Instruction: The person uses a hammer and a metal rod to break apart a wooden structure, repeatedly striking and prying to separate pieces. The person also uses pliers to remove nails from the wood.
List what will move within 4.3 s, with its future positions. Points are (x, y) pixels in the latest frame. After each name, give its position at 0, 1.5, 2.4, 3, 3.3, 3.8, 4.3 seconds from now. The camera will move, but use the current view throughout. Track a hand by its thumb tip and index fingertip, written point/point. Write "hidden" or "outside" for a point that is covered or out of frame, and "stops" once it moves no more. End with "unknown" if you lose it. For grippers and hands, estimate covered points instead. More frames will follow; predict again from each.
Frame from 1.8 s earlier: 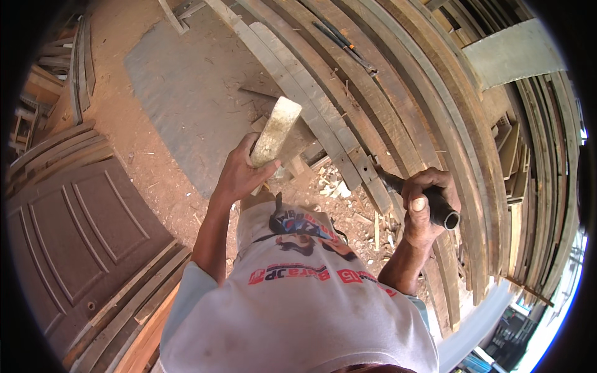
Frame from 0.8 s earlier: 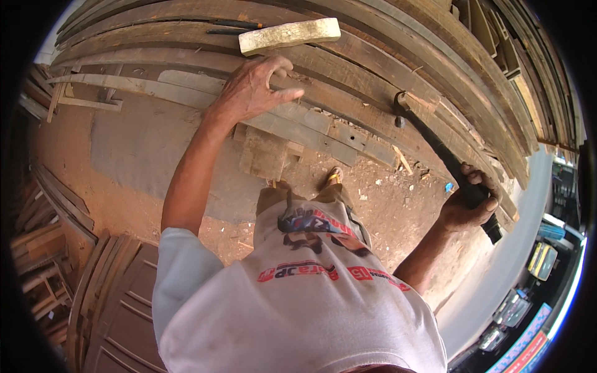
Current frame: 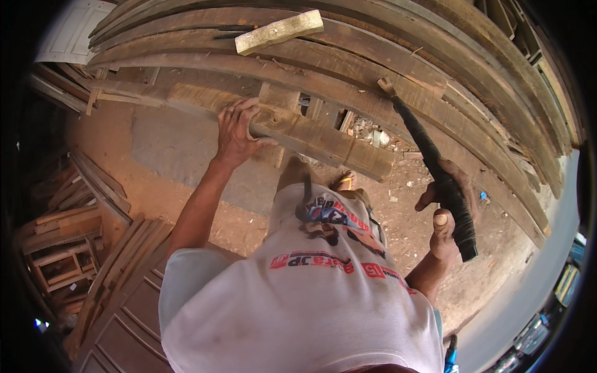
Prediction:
claw hammer: (426, 154) (298, 174) (324, 182) (336, 184) (329, 198) (319, 196) (323, 201)
long wooden beam: (219, 114) (191, 115) (194, 115) (184, 115) (160, 105) (199, 88) (194, 89)
short wooden plank: (285, 126) (228, 117) (241, 117) (241, 114) (246, 120) (274, 92) (276, 117)
left hand: (276, 144)/(259, 107) (248, 133)/(243, 97) (262, 138)/(257, 102) (259, 137)/(259, 99) (231, 137)/(234, 100) (236, 99)/(241, 67) (226, 110)/(247, 81)
right hand: (443, 218)/(440, 164) (280, 196)/(298, 210) (282, 207)/(305, 204) (299, 203)/(316, 214) (304, 212)/(320, 223) (300, 209)/(315, 220) (304, 213)/(314, 224)

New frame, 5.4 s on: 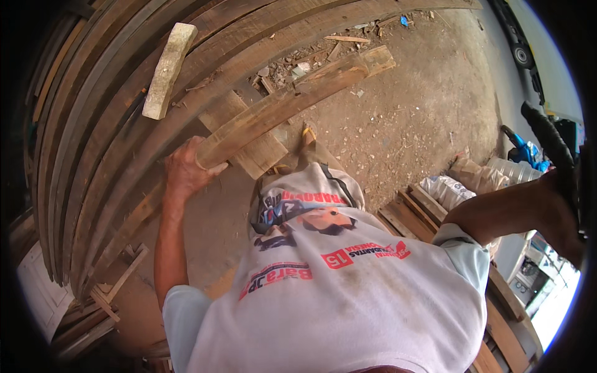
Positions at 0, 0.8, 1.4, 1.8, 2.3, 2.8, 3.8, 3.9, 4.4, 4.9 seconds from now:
claw hammer: (560, 154) (369, 149) (388, 127) (389, 130) (396, 118) (386, 136) (370, 162) (366, 165) (377, 140) (367, 162)
long wooden beam: (182, 177) (154, 175) (179, 187) (180, 184) (153, 190) (153, 187) (144, 183) (151, 176) (174, 168) (169, 179)
short wooden plank: (289, 101) (257, 88) (254, 104) (254, 103) (254, 96) (251, 99) (232, 93) (234, 99) (237, 93) (240, 96)
left hand: (223, 166)/(204, 139) (179, 174)/(155, 145) (171, 205)/(153, 197) (171, 203)/(152, 197) (166, 196)/(142, 173) (163, 197)/(140, 170) (162, 190)/(143, 167) (163, 189)/(141, 170) (184, 177)/(158, 163) (173, 194)/(155, 176)

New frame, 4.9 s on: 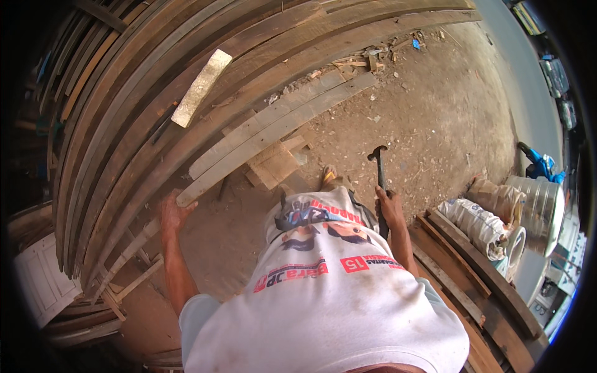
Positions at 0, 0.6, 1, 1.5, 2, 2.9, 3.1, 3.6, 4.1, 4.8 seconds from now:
claw hammer: (382, 182) (363, 186) (381, 165) (397, 148) (369, 191) (315, 199) (313, 202) (319, 202) (318, 190) (329, 178)
long wooden beam: (194, 191) (214, 189) (212, 186) (205, 188) (210, 183) (188, 212) (190, 213) (196, 205) (192, 203) (191, 205)
short wooden plank: (263, 119) (294, 113) (298, 118) (295, 111) (299, 103) (331, 107) (336, 108) (314, 117) (297, 121) (296, 122)
left hand: (196, 205)/(180, 187) (221, 196)/(203, 173) (219, 198)/(200, 176) (212, 193)/(199, 171) (218, 193)/(207, 169) (235, 189)/(219, 170) (237, 190)/(218, 169) (232, 194)/(215, 172) (227, 196)/(210, 172) (237, 191)/(216, 165)
right hand: (377, 186)/(379, 197) (357, 191)/(361, 202) (372, 173)/(375, 183) (386, 166)/(388, 174) (354, 204)/(358, 210) (294, 222)/(305, 228) (293, 224)/(305, 231) (298, 222)/(308, 226) (302, 214)/(313, 212) (316, 201)/(324, 202)

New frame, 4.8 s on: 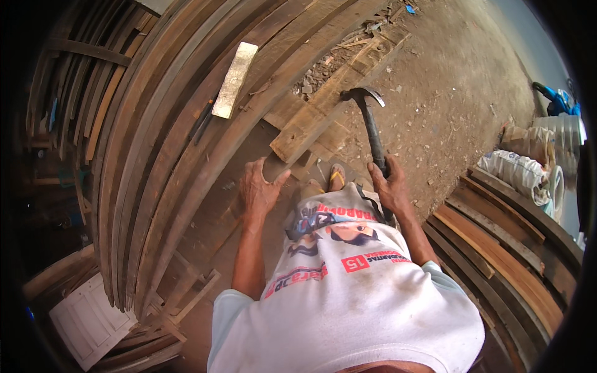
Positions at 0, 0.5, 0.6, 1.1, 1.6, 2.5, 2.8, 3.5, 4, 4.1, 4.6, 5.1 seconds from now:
claw hammer: (375, 145) (392, 147) (394, 149) (385, 146) (376, 142) (175, 127) (176, 127) (181, 129) stops
rebar crowbar: (270, 164) (270, 164) (270, 164) (270, 164) (270, 164) (270, 164) (270, 164) (270, 164) (270, 164) (270, 164) (249, 171) (292, 215)
long wooden beam: (247, 196) (246, 171) (246, 171) (247, 179) (248, 205) (220, 243) (227, 229) (246, 206) stops
short wooden plank: (331, 95) (311, 74) (314, 75) (323, 79) (345, 91) (347, 98) (328, 82) (334, 98) stops
left hand: (290, 175)/(262, 157) (254, 145)/(258, 166) (254, 145)/(259, 166) (268, 154)/(260, 161) (293, 173)/(268, 160) (223, 230)/(215, 226) (215, 218)/(206, 214) (163, 176)/(154, 177) (163, 184)/(154, 183) stops
right hand: (370, 165)/(377, 166) (383, 166)/(388, 167) (385, 167)/(390, 169) (379, 165)/(385, 166) (373, 170)/(381, 168) (189, 143)/(186, 124) (209, 155)/(200, 136) (252, 333)/(269, 328) (279, 203)/(284, 198) (281, 163)/(289, 155) (267, 153)/(271, 155) (324, 196)/(322, 205)

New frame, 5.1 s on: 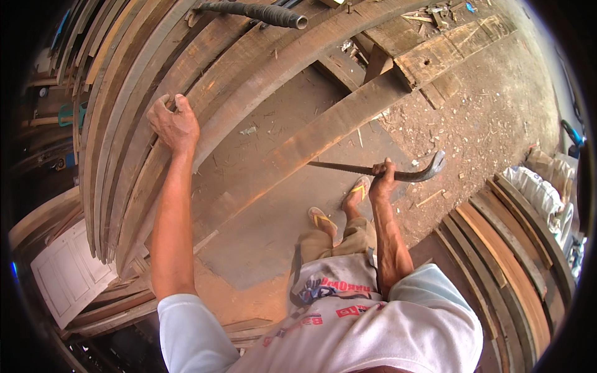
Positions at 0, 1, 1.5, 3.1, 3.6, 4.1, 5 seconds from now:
rebar crowbar: (373, 171) (352, 269) (333, 237) (188, 156) (189, 170) (173, 175) (173, 140)
left hand: (182, 97)/(164, 99) (264, 220)/(282, 215) (210, 270)/(219, 267) unknown
right hand: (388, 158)/(382, 169) (331, 360)/(336, 349) (383, 213)/(361, 228) (251, 160)/(284, 143) (258, 159)/(279, 142) (290, 107)/(317, 106) (308, 116)/(332, 85)

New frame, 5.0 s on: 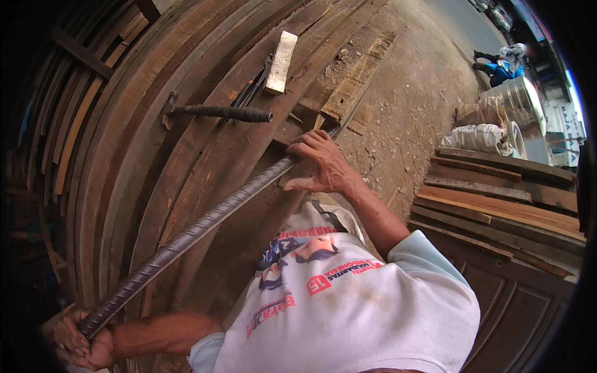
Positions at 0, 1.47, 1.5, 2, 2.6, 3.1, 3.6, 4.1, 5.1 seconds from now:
rebar crowbar: (224, 210) (284, 232) (284, 231) (296, 231) (294, 223) (287, 228) (285, 225) (283, 259) (283, 248)
short wooden plank: (359, 76) (354, 63) (356, 63) (376, 73) (381, 64) (370, 63) (373, 44) (359, 70) (351, 73)
left hand: (79, 352)/(89, 350) (217, 359)/(223, 355) (221, 357)/(226, 353) (255, 349)/(259, 339) (255, 345)/(261, 336) (255, 355)/(263, 345) (279, 356)/(288, 351) outside (250, 347)/(262, 341)
right hand: (289, 174)/(296, 149) (310, 102)/(311, 89) (313, 102)/(313, 89) (345, 120)/(345, 100) (348, 111)/(343, 92) (342, 130)/(330, 102) (347, 104)/(334, 79) (330, 134)/(314, 110) (321, 139)/(309, 117)

